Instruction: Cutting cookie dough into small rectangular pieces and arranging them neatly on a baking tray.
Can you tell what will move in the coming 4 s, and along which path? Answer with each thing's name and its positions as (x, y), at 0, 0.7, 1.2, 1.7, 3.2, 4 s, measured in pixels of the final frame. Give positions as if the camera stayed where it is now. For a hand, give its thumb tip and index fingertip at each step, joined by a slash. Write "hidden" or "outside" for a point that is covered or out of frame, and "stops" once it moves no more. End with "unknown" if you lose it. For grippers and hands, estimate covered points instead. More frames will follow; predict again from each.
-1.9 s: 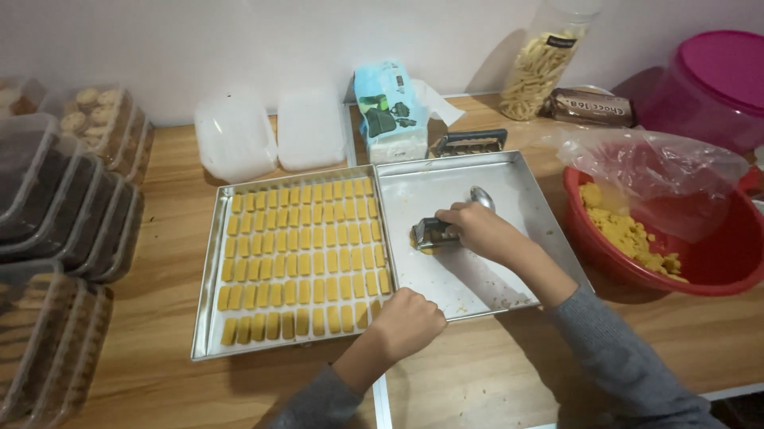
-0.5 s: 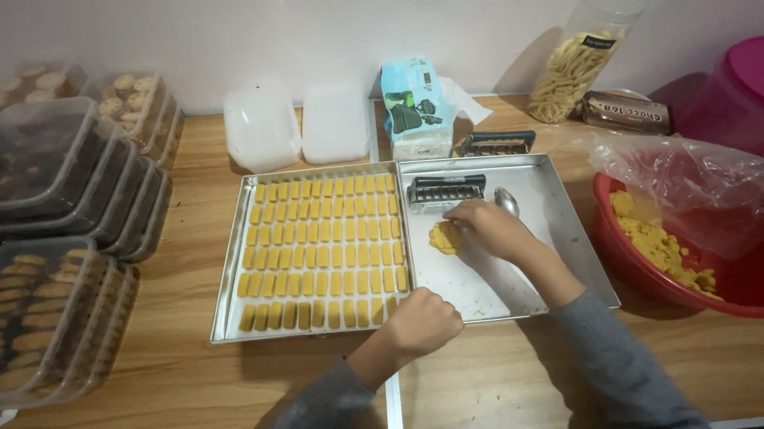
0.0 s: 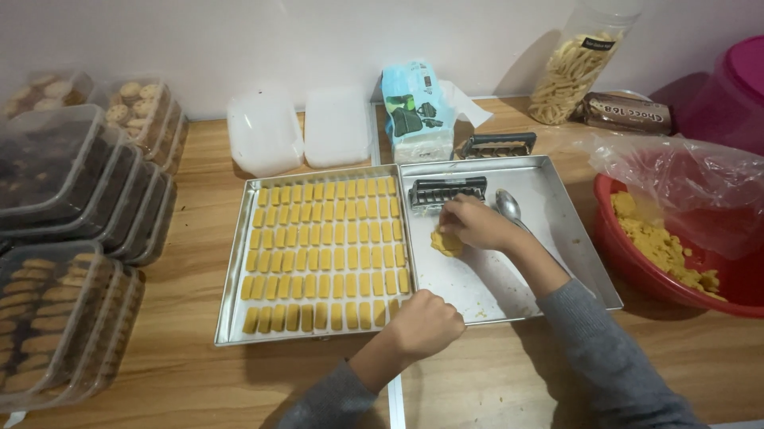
right hand: (446, 226)/(444, 227) (470, 222)/(450, 216) (490, 237)/(454, 229) (495, 243)/(466, 228) (474, 241)/(431, 217) (464, 259)/(429, 244)

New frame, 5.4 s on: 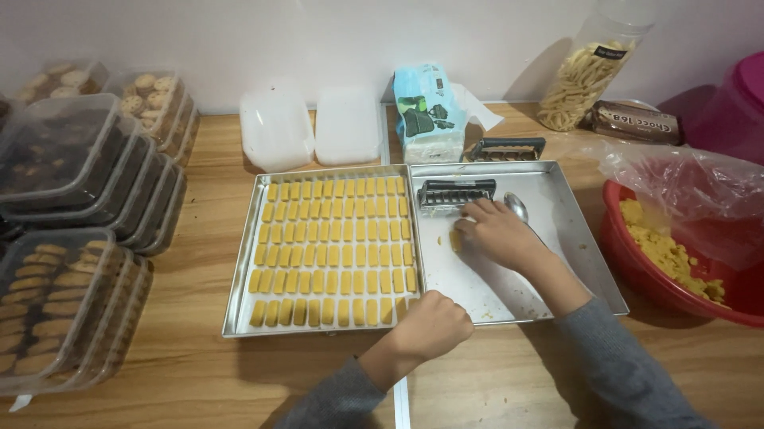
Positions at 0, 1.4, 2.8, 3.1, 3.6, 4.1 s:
metal spoon: (523, 216) (523, 216) (538, 233) (556, 219) (496, 302) (482, 296)
left hand: (438, 318)/(443, 337) (441, 320)/(444, 336) (441, 317)/(439, 337) (447, 316)/(441, 335) (459, 349)/(448, 346) (462, 344)/(443, 343)
right hand: (474, 237)/(462, 228) (470, 245)/(449, 253) (532, 240)/(534, 242) (544, 233)/(542, 220) (471, 326)/(481, 291) (476, 316)/(473, 294)

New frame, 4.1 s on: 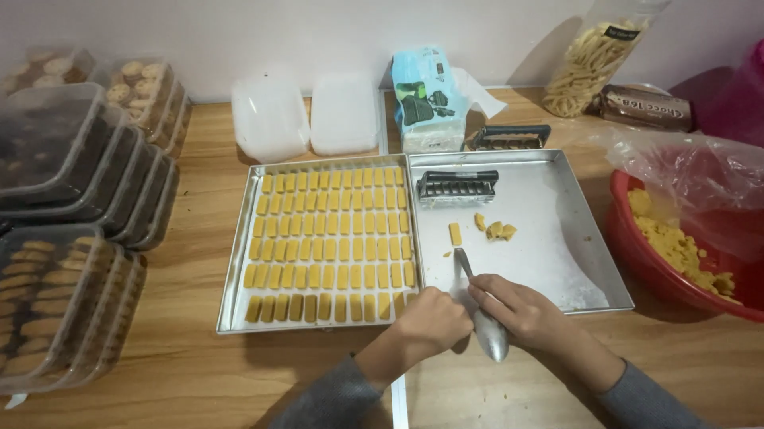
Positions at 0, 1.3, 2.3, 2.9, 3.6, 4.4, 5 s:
metal spoon: (480, 303) (480, 295) (489, 278) (464, 306) (513, 265) (524, 275) (512, 278)
rectangular yellow dough piece: (455, 234) (455, 234) (455, 219) (428, 246) (442, 261) (433, 256) (432, 253)
left hand: (462, 336)/(442, 336) (452, 319)/(443, 335) (459, 322)/(446, 316) (426, 244)/(422, 246) (445, 269)/(449, 253) (438, 256)/(432, 240) (435, 256)/(423, 226)
right hand: (476, 310)/(473, 289) (467, 303)/(477, 301) (475, 292)/(471, 272) (454, 315)/(476, 325) (498, 259)/(496, 256) (508, 253)/(502, 263) (487, 263)/(489, 271)

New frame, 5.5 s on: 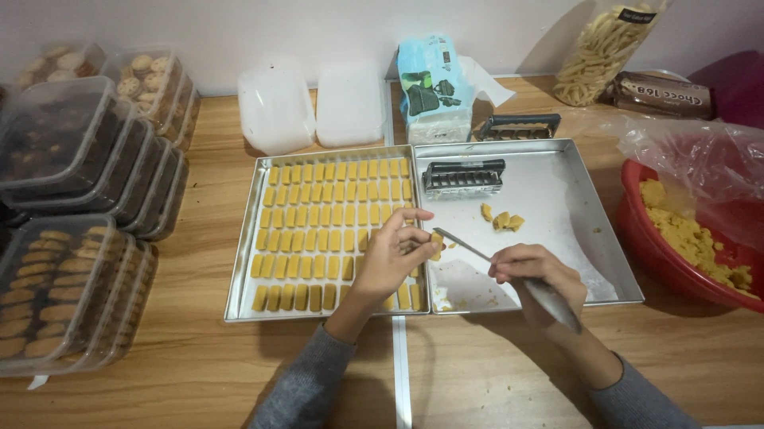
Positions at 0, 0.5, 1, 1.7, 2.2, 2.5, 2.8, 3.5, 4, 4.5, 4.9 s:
metal spoon: (511, 271) (509, 248) (512, 246) (487, 286) (507, 270) (528, 248) (535, 246) (567, 244) (556, 235) (534, 236) (534, 236)
rectangular yellow dough piece: (436, 245) (444, 244) (445, 247) (442, 247) (437, 240) (435, 243) (433, 244) (424, 239) (396, 243) (351, 266) (338, 272)
left hand: (438, 247)/(431, 218) (444, 260)/(443, 223) (442, 248)/(448, 226) (435, 241)/(430, 220) (427, 236)/(432, 221) (434, 241)/(425, 225) (433, 241)/(428, 225) (419, 234)/(420, 224) (388, 248)/(385, 233) (347, 273)/(338, 253) (336, 279)/(326, 259)
right hand: (498, 256)/(499, 262) (511, 240)/(508, 242) (521, 239)/(516, 239) (491, 293)/(494, 286) (511, 273)/(509, 273) (532, 238)/(527, 239) (534, 229)/(531, 217) (549, 226)/(557, 221) (544, 213)/(558, 225) (393, 283)/(381, 240) (341, 292)/(321, 253)

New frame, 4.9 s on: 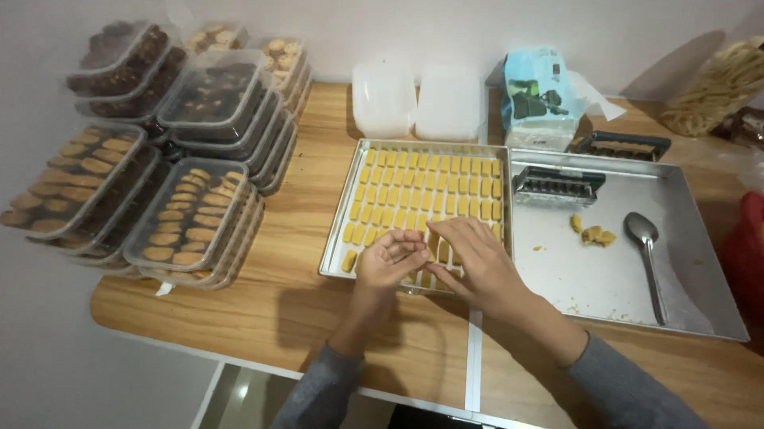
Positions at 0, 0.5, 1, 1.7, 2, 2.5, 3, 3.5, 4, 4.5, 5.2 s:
rectangular yellow dough piece: (430, 248) (401, 246) (338, 247) (338, 254) (337, 257) hidden hidden hidden (340, 260) stops
left hand: (429, 253)/(419, 235) (402, 242)/(395, 230) (343, 241)/(347, 234) (338, 267)/(340, 260) (331, 258)/(338, 252) (333, 263)/(339, 259) (327, 260)/(339, 253) (331, 267)/(343, 256) (339, 277)/(346, 255) (322, 257)/(350, 252) (382, 257)/(401, 239)
right hand: (433, 265)/(426, 225) (403, 261)/(395, 221) (443, 285)/(434, 245) (431, 269)/(416, 243) (400, 263)/(388, 246) (354, 266)/(348, 247) (357, 277)/(351, 251) (352, 276)/(347, 251) (448, 246)/(445, 226) (532, 258)/(530, 246) (643, 252)/(644, 239)

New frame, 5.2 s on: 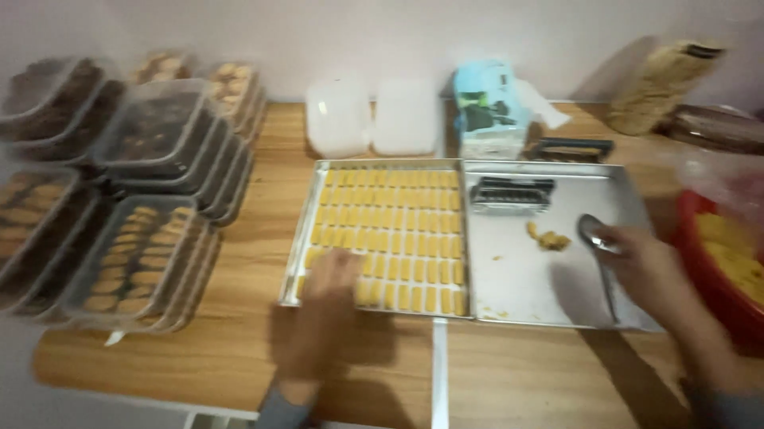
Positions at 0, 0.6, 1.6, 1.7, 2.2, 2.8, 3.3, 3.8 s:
yellow dough scraps: (549, 240) (535, 241) hidden hidden hidden (549, 284) (538, 272) (552, 261)
left hand: (338, 284)/(356, 263) (494, 321)/(502, 317) (494, 320)/(497, 320) (493, 319)/(496, 321) (494, 320)/(491, 322) (522, 294)/(539, 267) (533, 278)/(540, 262) (532, 286)/(535, 248)
right hand: (598, 253)/(598, 240) (551, 246)/(524, 229) (511, 271)/(504, 271) (517, 284)/(506, 277) (551, 312)/(547, 308) (546, 293)/(533, 269) (524, 274)/(517, 261) (532, 269)/(532, 252)

